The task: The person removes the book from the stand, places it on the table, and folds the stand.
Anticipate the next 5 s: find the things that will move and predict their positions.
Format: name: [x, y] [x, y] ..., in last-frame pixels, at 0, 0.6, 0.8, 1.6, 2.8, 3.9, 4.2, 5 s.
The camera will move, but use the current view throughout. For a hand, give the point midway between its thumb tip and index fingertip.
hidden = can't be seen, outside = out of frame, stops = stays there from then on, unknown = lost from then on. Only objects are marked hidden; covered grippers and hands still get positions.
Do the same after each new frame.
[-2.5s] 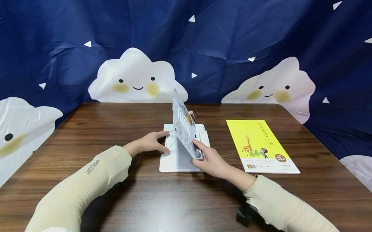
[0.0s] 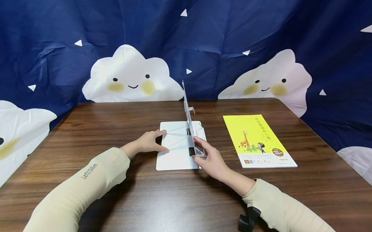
white folding book stand: [186, 137] [186, 137] [186, 137] [186, 136] [186, 136] [182, 135] [181, 135] [177, 135]
right hand: [198, 147] [198, 147] [198, 147] [198, 147] [197, 147] [192, 149] [191, 149] [187, 152]

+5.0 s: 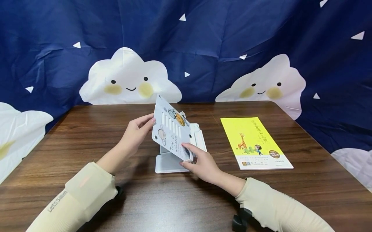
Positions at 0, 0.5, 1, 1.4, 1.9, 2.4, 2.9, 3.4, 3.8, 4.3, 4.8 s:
white folding book stand: [176, 137] [173, 138] [171, 139] [170, 141] [170, 143] stops
left hand: [161, 117] [153, 125] [149, 130] [146, 135] [143, 143] [143, 148] [144, 151] stops
right hand: [186, 154] [182, 156] [181, 157] [181, 158] [181, 160] [182, 162] unknown

